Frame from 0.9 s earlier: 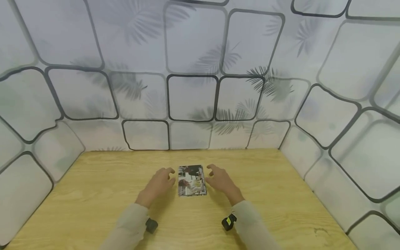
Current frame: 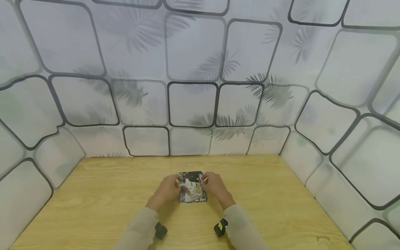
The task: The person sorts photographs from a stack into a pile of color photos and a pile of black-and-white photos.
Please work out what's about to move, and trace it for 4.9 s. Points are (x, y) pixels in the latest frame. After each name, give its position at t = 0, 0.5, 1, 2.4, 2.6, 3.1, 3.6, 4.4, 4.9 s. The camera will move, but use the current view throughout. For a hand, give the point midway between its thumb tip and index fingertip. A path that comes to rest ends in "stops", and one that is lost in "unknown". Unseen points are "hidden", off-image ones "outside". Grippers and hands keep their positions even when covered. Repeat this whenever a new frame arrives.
left hand: (181, 184) (182, 186) (183, 185) (180, 183) (179, 182) (179, 183) (178, 185) (177, 183) (173, 185)

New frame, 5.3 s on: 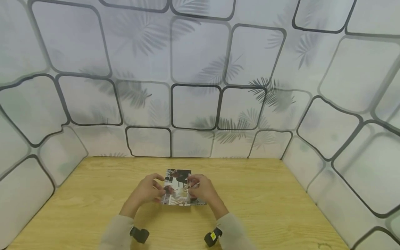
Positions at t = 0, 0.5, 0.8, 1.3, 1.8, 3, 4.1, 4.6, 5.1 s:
color photo of people in white: (177, 187) (163, 182) (156, 182) (148, 184) (146, 183) (144, 184) stops
black-and-white group photo: (198, 200) (198, 200) (198, 200) (198, 200) (198, 200) (198, 200) (198, 200) (193, 187) (193, 189)
left hand: (165, 187) (150, 182) (143, 182) (136, 183) (132, 184) (131, 187) (168, 185) (177, 188) (181, 189)
right hand: (188, 185) (175, 179) (168, 180) (162, 183) (159, 184) (154, 185) (189, 178) (200, 181) (200, 185)

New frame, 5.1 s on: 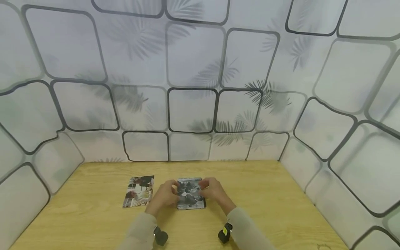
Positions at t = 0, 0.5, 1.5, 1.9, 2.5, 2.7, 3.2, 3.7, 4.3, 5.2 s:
black-and-white group photo: (190, 193) (192, 194) (192, 194) (192, 193) (191, 192) (191, 192) (201, 188) (213, 186) (227, 183) (239, 184)
left hand: (179, 193) (182, 194) (182, 190) (180, 189) (179, 192) (180, 191) (189, 186) (202, 186) (217, 184) (229, 187)
right hand: (198, 188) (199, 190) (199, 190) (200, 190) (201, 188) (201, 188) (210, 183) (222, 182) (235, 181) (246, 181)

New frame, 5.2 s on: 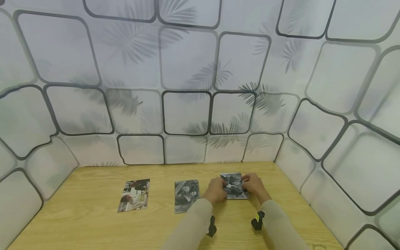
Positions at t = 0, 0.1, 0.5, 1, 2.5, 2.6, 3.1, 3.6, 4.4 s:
left hand: (225, 189) (224, 189) (215, 183) (197, 182) (174, 191) (174, 191) (177, 191) stops
right hand: (242, 183) (242, 183) (241, 181) (220, 177) (200, 188) (199, 188) (197, 188) (197, 189) (198, 186)

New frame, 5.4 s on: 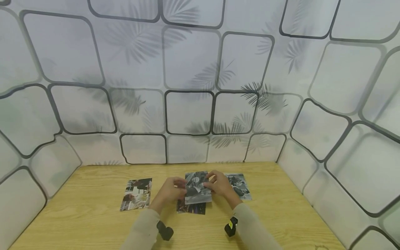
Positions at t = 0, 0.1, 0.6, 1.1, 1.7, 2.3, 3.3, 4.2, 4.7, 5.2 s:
black-and-white portrait photo: (198, 187) (199, 187) (209, 185) (225, 184) (236, 184) stops
purple night city photo: (191, 206) (191, 206) (191, 206) (191, 206) (191, 206) (191, 206) (191, 206) (189, 198) (192, 197) (194, 197)
left hand: (187, 187) (188, 187) (200, 185) (215, 184) (224, 187) (226, 188) (208, 180) (183, 186) stops
right hand: (204, 181) (205, 181) (217, 182) (232, 181) (243, 181) (245, 183) (223, 181) (207, 186) stops

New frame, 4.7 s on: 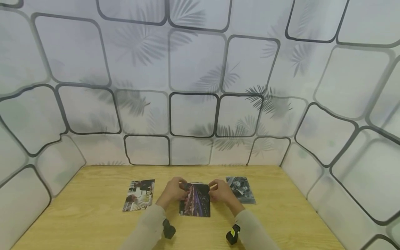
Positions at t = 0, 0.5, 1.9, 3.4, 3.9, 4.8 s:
purple night city photo: (197, 199) (199, 200) (192, 193) (166, 190) (153, 189) (141, 191)
left hand: (186, 189) (186, 190) (182, 187) (156, 187) (143, 186) (131, 188)
right hand: (209, 189) (208, 189) (203, 187) (178, 188) (167, 189) (154, 194)

